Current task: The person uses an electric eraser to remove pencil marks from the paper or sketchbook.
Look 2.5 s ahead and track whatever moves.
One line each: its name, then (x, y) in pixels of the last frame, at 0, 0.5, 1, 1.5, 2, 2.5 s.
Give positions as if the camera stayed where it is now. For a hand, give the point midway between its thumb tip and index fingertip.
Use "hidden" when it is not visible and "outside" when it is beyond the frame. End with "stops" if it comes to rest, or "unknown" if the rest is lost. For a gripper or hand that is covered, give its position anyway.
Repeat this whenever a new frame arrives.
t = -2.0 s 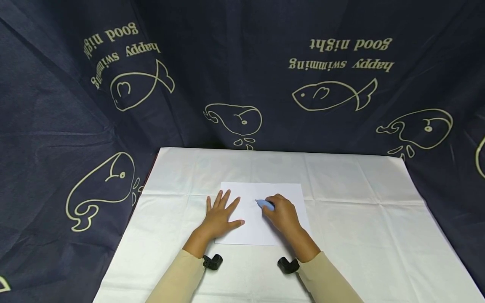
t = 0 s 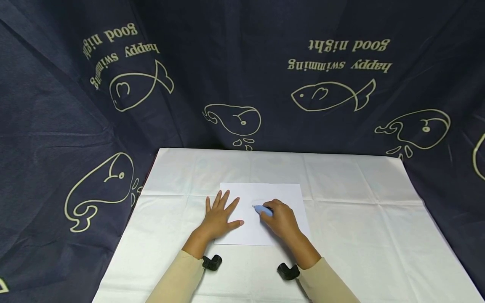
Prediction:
light blue electric eraser: (264, 210) (263, 211) (268, 209) (280, 204) (289, 204) (293, 210)
white sheet of paper: (260, 213) (260, 213) (257, 214) (254, 215) (248, 215) (241, 214)
right hand: (266, 211) (266, 212) (270, 208) (282, 202) (293, 203) (297, 208)

